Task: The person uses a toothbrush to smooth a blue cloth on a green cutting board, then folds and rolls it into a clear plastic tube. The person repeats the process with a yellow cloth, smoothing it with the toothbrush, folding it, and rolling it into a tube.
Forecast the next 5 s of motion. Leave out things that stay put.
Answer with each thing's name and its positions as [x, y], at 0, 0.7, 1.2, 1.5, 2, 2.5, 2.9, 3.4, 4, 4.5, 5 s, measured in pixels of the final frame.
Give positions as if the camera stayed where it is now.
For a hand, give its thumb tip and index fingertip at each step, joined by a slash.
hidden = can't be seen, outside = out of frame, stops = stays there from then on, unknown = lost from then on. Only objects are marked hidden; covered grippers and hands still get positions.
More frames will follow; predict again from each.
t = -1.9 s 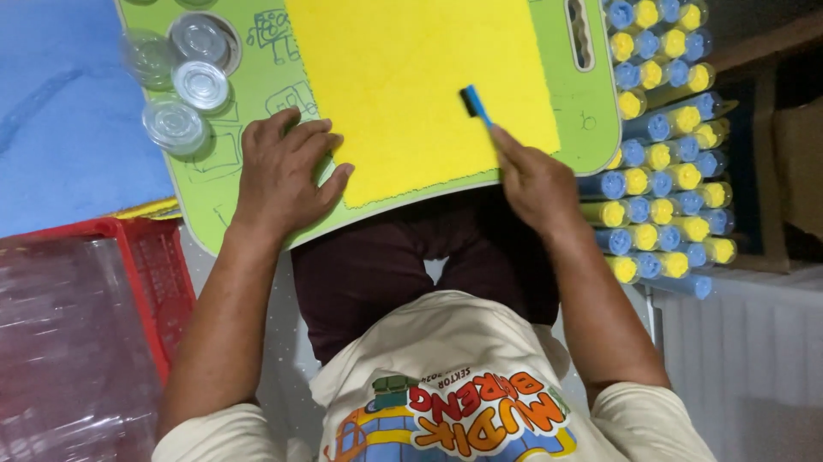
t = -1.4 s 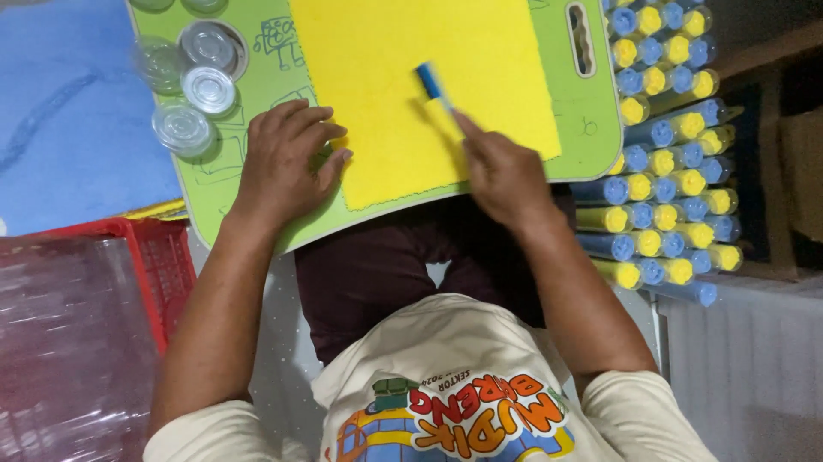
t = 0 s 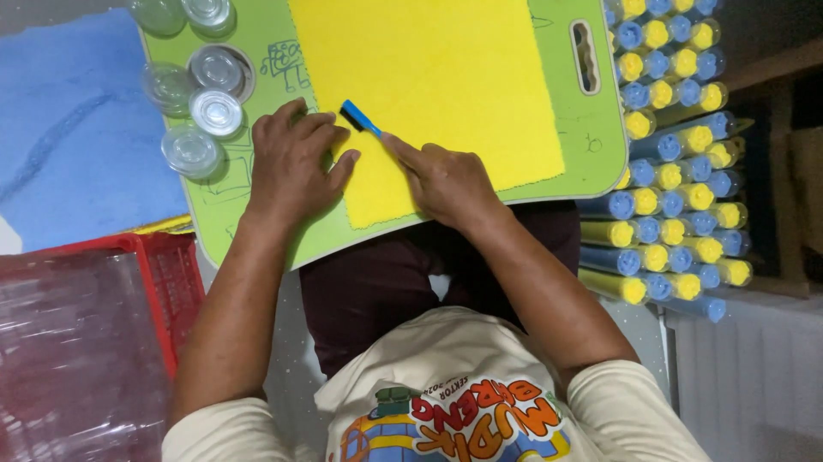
blue toothbrush: [387, 139] [564, 99] [387, 122] [524, 109] [442, 98] [422, 100] [561, 89] [386, 88] [509, 78] [540, 41] [391, 82]
left hand: [353, 154]/[344, 139] [350, 147]/[344, 136] [350, 147]/[340, 128] [350, 148]/[342, 129] [348, 130]/[344, 117] [348, 129]/[337, 111] [348, 130]/[336, 109] [345, 122]/[331, 96] [346, 125]/[329, 98] [345, 116]/[329, 96] [343, 107]/[324, 82]
right hand: [412, 165]/[385, 138] [557, 133]/[556, 97] [413, 149]/[387, 122] [530, 136]/[520, 107] [466, 131]/[449, 97] [442, 128]/[418, 101] [565, 115]/[559, 83] [408, 114]/[391, 85] [516, 102]/[507, 78] [534, 81]/[534, 42] [410, 107]/[394, 78]

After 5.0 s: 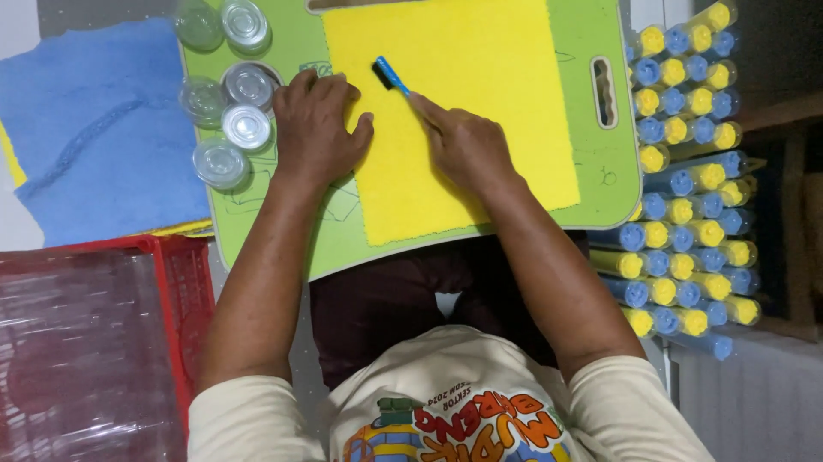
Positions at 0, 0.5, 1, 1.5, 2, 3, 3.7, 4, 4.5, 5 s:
yellow cloth: [451, 117] [451, 117] [451, 117] [451, 117] [451, 117] [451, 117] [451, 117] [451, 117] [451, 117] [434, 142]
blue toothbrush: [413, 98] [577, 98] [390, 85] [523, 79] [491, 57] [584, 52] [489, 43] [593, 45] [588, 105] [568, 115]
left hand: [365, 118]/[349, 94] [364, 119]/[352, 97] [363, 110]/[352, 84] [362, 110]/[348, 87] [357, 93]/[352, 78] [355, 89]/[344, 76] [361, 82]/[344, 58] [361, 81]/[345, 58] [409, 213]/[400, 179] [381, 266]/[376, 231]
right hand: [430, 122]/[416, 94] [582, 119]/[579, 93] [408, 111]/[395, 83] [528, 101]/[520, 80] [500, 93]/[490, 62] [573, 79]/[574, 48] [493, 69]/[484, 44] [586, 68]/[584, 40] [578, 126]/[579, 93] [515, 235]/[522, 205]

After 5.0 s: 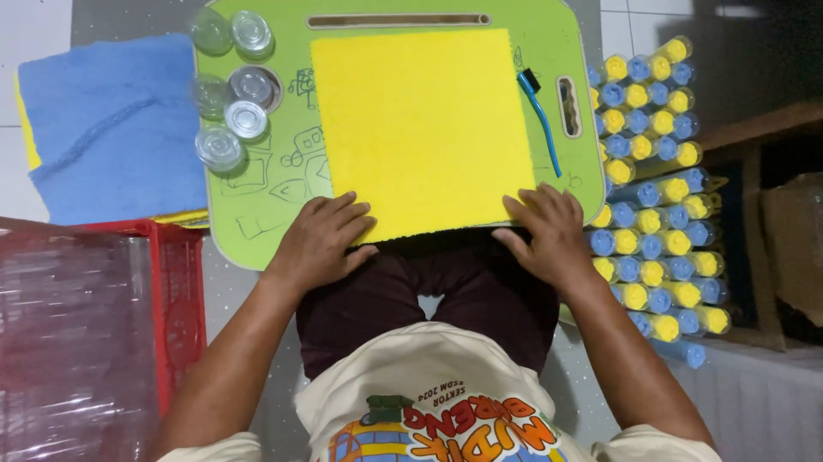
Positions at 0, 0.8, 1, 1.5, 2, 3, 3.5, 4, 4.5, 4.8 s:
yellow cloth: [423, 131] [419, 117] [424, 100] [418, 85] [417, 87] [431, 100] [463, 131] [469, 129] [438, 109] [438, 109]
left hand: [376, 253]/[371, 220] [331, 138]/[322, 125] [333, 70]/[325, 66] [329, 44]/[321, 20] [400, 103]/[370, 61] [391, 89]/[391, 56] [480, 97]/[469, 56] [487, 96]/[476, 58] [314, 136]/[304, 121] [56, 211]/[26, 206]
right hand: [501, 225]/[506, 196] [531, 123]/[531, 108] [520, 60]/[518, 48] [500, 28]/[500, 17] [443, 80]/[454, 40] [486, 107]/[487, 68] [512, 191]/[514, 167] [451, 201]/[453, 161] [338, 192]/[327, 179] [167, 259]/[143, 242]

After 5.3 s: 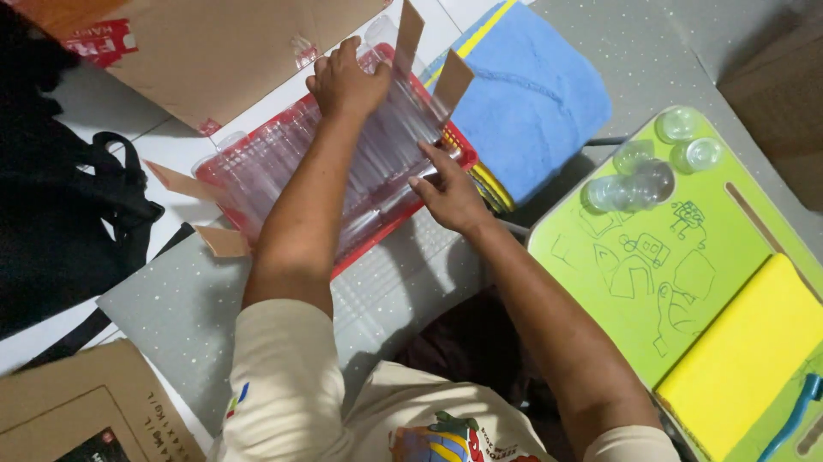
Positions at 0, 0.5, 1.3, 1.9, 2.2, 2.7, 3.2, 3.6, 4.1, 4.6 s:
yellow cloth: [752, 359] [752, 359] [752, 359] [752, 359] [752, 359] [726, 389] [728, 389] [696, 360] [700, 362] [707, 362]
clear plastic tube: [404, 92] [415, 89] [690, 303] [797, 381] stops
left hand: [383, 66]/[354, 41] [409, 53]/[382, 21] [674, 261]/[689, 216] [666, 342]/[708, 318] [595, 402]/[643, 395] [659, 420]/[669, 418] [684, 384]/[665, 364] [683, 335]/[699, 318] [681, 355]/[691, 340] [682, 370]/[694, 361]
right hand: [417, 186]/[420, 145] [434, 183]/[436, 149] [641, 402]/[659, 387] [617, 436]/[657, 409] [615, 438]/[650, 412] outside/[683, 449] [729, 441]/[731, 437] [721, 386]/[722, 391] [721, 389]/[755, 391] [695, 396]/[692, 369]

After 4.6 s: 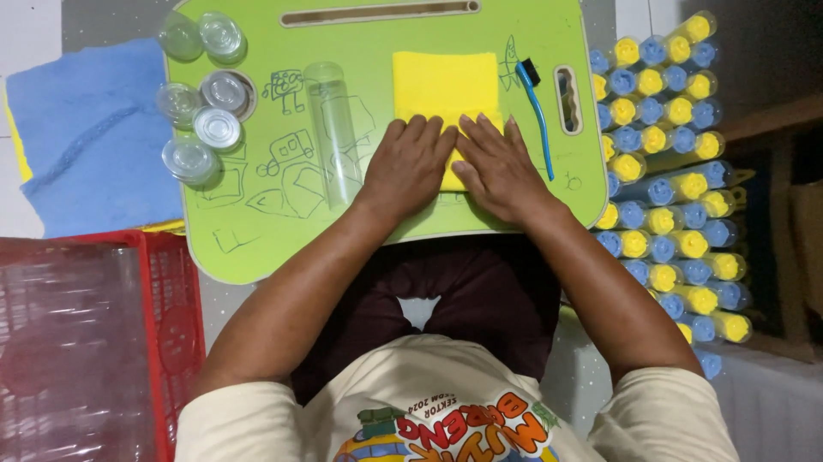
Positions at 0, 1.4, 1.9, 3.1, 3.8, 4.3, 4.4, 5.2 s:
yellow cloth: [447, 121] [449, 150] [450, 155] [449, 152] [448, 150] [450, 148] [451, 146] [447, 142]
left hand: [438, 149]/[445, 128] [441, 160]/[437, 154] [418, 131]/[417, 139] [424, 183]/[410, 174] [412, 167]/[415, 163] [424, 173]/[413, 171] [423, 170]/[414, 170] [426, 168]/[410, 161]
right hand: [459, 160]/[452, 135] [458, 155]/[452, 139] [462, 163]/[456, 150] [461, 195]/[470, 175] [477, 162]/[471, 157] [467, 173]/[469, 159] [459, 180]/[466, 157] [462, 155]/[461, 146]

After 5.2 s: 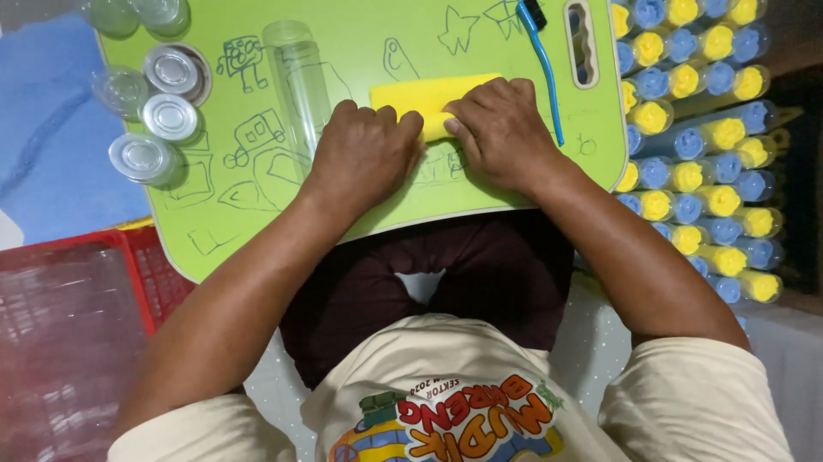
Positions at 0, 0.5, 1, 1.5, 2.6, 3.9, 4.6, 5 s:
yellow cloth: [436, 108] [434, 99] [427, 97] [425, 99] [419, 108] [390, 194] [386, 186] [377, 183]
clear plastic tube: [302, 99] [302, 99] [302, 99] [302, 99] [302, 99] [262, 115] [234, 125] [200, 133]
left hand: [412, 138]/[394, 131] [416, 121]/[393, 115] [418, 122]/[401, 98] [416, 103]/[397, 89] [398, 126]/[412, 91] [320, 111]/[293, 62] [311, 121]/[277, 86] [324, 126]/[254, 80]
right hand: [450, 122]/[450, 113] [437, 128]/[438, 102] [431, 119]/[436, 96] [437, 100]/[438, 88] [424, 130]/[424, 88] [399, 204]/[386, 169] [399, 196]/[370, 174] [381, 192]/[382, 173]

